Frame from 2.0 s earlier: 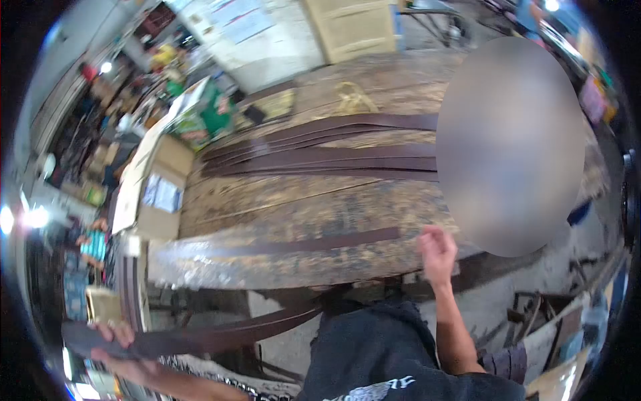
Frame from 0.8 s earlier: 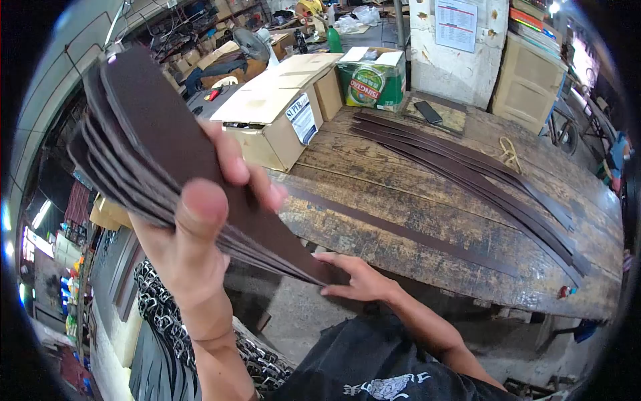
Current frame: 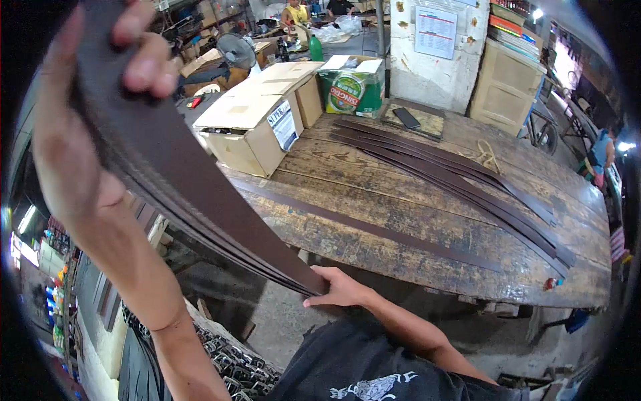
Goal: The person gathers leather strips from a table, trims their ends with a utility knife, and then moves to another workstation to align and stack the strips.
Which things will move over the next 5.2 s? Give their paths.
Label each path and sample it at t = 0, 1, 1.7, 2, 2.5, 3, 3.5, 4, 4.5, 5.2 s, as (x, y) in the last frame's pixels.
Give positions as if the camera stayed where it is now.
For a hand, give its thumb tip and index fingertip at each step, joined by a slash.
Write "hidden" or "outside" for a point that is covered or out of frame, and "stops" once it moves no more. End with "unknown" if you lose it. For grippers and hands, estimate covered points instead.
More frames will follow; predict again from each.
bundle of brown leather strips: (235, 229) (262, 222) (263, 252) (286, 247) (377, 275) (406, 248) (369, 247) (339, 234) (312, 220) (258, 207)
right hand: (305, 306)/(300, 276) (302, 300)/(304, 279) (343, 297)/(346, 275) (355, 299)/(360, 277) (429, 320)/(436, 302) (510, 297)/(514, 281) (471, 275)/(473, 265) (467, 276)/(471, 262) (412, 260)/(424, 237) (237, 199)/(228, 189)

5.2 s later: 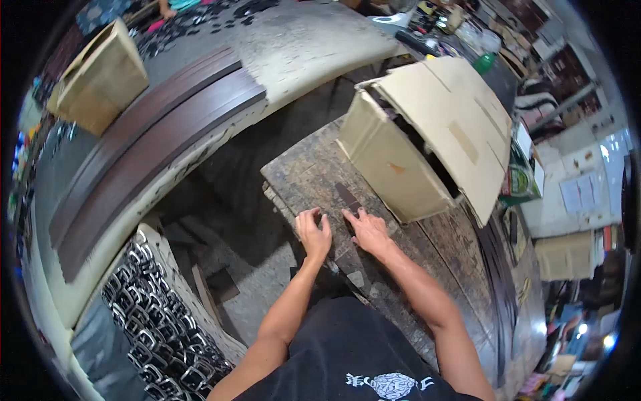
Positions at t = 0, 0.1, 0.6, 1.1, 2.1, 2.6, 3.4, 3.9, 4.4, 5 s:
bundle of brown leather strips: (396, 289) (391, 283) (405, 290) (408, 291) (406, 298) (407, 299) (396, 291) (395, 286) (394, 285) (399, 285)
right hand: (356, 237)/(348, 211) (356, 236)/(348, 210) (359, 241)/(352, 215) (358, 239)/(353, 217) (363, 246)/(371, 215) (364, 247)/(362, 223) (363, 246)/(373, 233) (357, 236)/(365, 223) (355, 233)/(362, 220) (353, 228)/(363, 218)

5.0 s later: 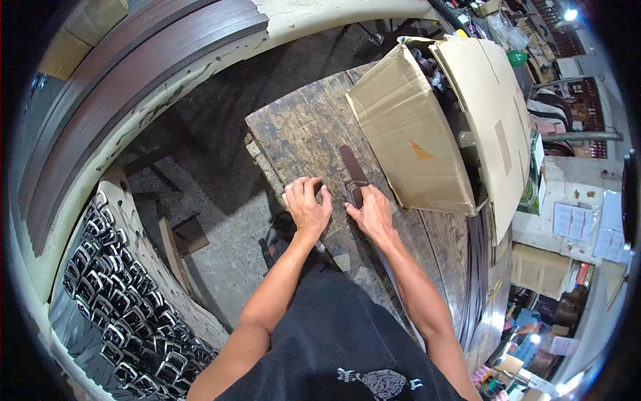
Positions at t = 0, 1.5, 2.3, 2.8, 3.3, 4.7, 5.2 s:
bundle of brown leather strips: (392, 281) (383, 275) (385, 279) (385, 273) (385, 280) (402, 262) (377, 281)
single brown leather strip: (354, 166) (354, 166) (354, 166) (354, 166) (354, 166) (354, 166) (389, 225)
left hand: (324, 188)/(319, 180) (323, 189)/(319, 180) (324, 189)/(318, 181) (325, 189)/(320, 180) (323, 189)/(318, 180) (325, 190)/(320, 182) (346, 213)/(345, 202)
right hand: (349, 206)/(363, 196) (345, 204)/(358, 196) (352, 213)/(366, 203) (351, 209)/(365, 199) (349, 206)/(364, 197) (342, 189)/(353, 180) (385, 232)/(397, 224)

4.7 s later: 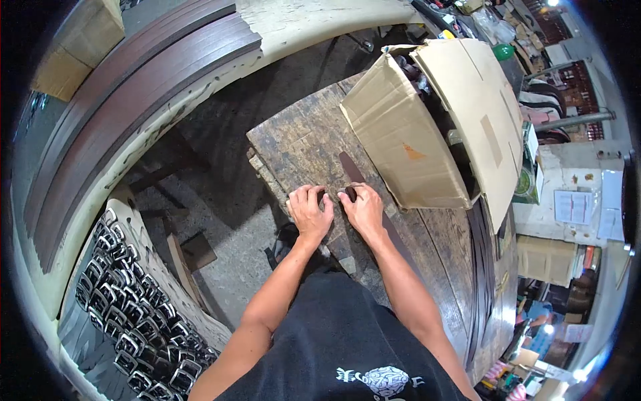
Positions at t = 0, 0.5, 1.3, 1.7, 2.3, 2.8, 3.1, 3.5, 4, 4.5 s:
bundle of brown leather strips: (408, 263) (384, 284) (384, 284) (384, 284) (384, 284) (384, 284) (370, 285) (362, 282) (368, 290) (374, 294)
single brown leather strip: (352, 168) (395, 228) (462, 316) (456, 327) (428, 323) (430, 320) (431, 312) (429, 305) (431, 312) (433, 316)
left hand: (326, 196)/(321, 189) (347, 216)/(345, 206) (415, 208)/(413, 209) (420, 257)/(415, 265) (384, 251)/(371, 244) (372, 249)/(381, 233) (362, 223)/(369, 213) (362, 220)/(368, 212) stops
right hand: (342, 195)/(352, 185) (387, 233)/(398, 224) (455, 325)/(466, 314) (481, 379)/(489, 375) (455, 373)/(463, 367) (440, 371)/(454, 361) (432, 362)/(449, 347) (432, 351)/(442, 338) (427, 345)/(439, 333) (424, 336)/(436, 323)

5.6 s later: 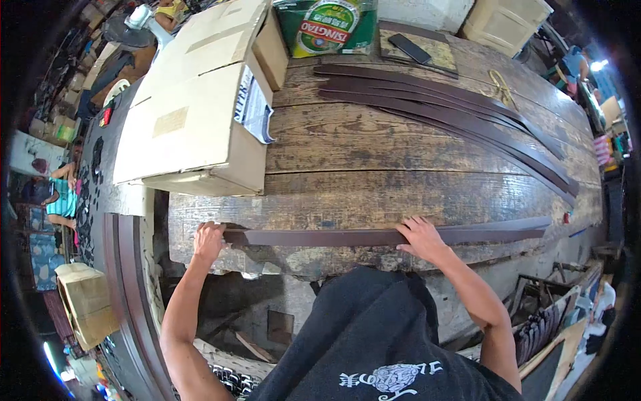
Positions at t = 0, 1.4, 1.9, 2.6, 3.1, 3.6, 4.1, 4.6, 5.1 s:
bundle of brown leather strips: (373, 239) (361, 245) (423, 240) (419, 241) (387, 240) (429, 240) (507, 235) (526, 231) (513, 230)
single brown leather strip: (371, 236) (363, 236) (407, 234) (402, 236) (379, 236) (412, 235) (481, 232) (499, 228) (487, 228)
left hand: (227, 243)/(223, 232) (334, 250)/(331, 234) (332, 249)/(333, 232) (303, 245)/(301, 224) (236, 241)/(240, 229) (362, 256)/(366, 227) (369, 250)/(373, 231) (365, 249)/(371, 231) (452, 247)/(458, 223)
right hand: (400, 248)/(399, 227) (393, 249)/(392, 230) (445, 240)/(445, 231) (448, 237)/(444, 230) (444, 246)/(444, 229) (443, 242)/(442, 231) (515, 239)/(513, 225) (543, 230)/(546, 215) (523, 234)/(524, 216)

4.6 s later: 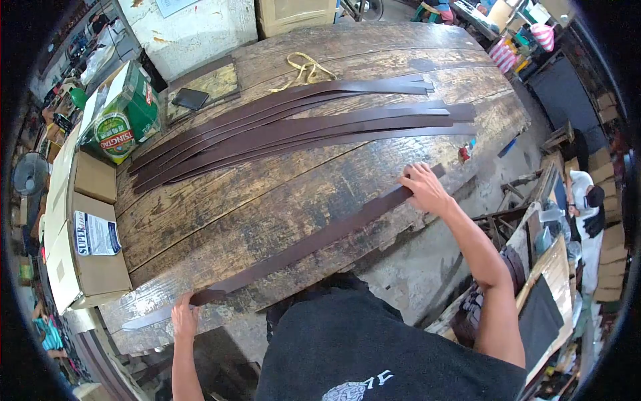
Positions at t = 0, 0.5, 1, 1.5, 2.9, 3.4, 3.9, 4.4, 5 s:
bundle of brown leather strips: (320, 241) (311, 246) (318, 245) (321, 240) (259, 272) (273, 266) (309, 249) (344, 233) (357, 225)
single brown leather strip: (319, 238) (309, 242) (316, 242) (318, 238) (255, 272) (270, 265) (307, 246) (342, 231) (355, 222)
left hand: (196, 310)/(191, 294) (265, 283)/(255, 259) (274, 270)/(275, 256) (283, 265)/(280, 251) (219, 298)/(211, 282) (215, 300)/(212, 287) (213, 304)/(207, 286) (331, 250)/(324, 225) (329, 248)/(323, 232)
right hand: (407, 199)/(400, 181) (385, 216)/(373, 195) (407, 208)/(394, 189) (412, 200)/(404, 185) (417, 198)/(411, 185) (417, 201)/(413, 188) (432, 191)/(425, 183) (430, 193)/(426, 182) (426, 191)/(421, 180)

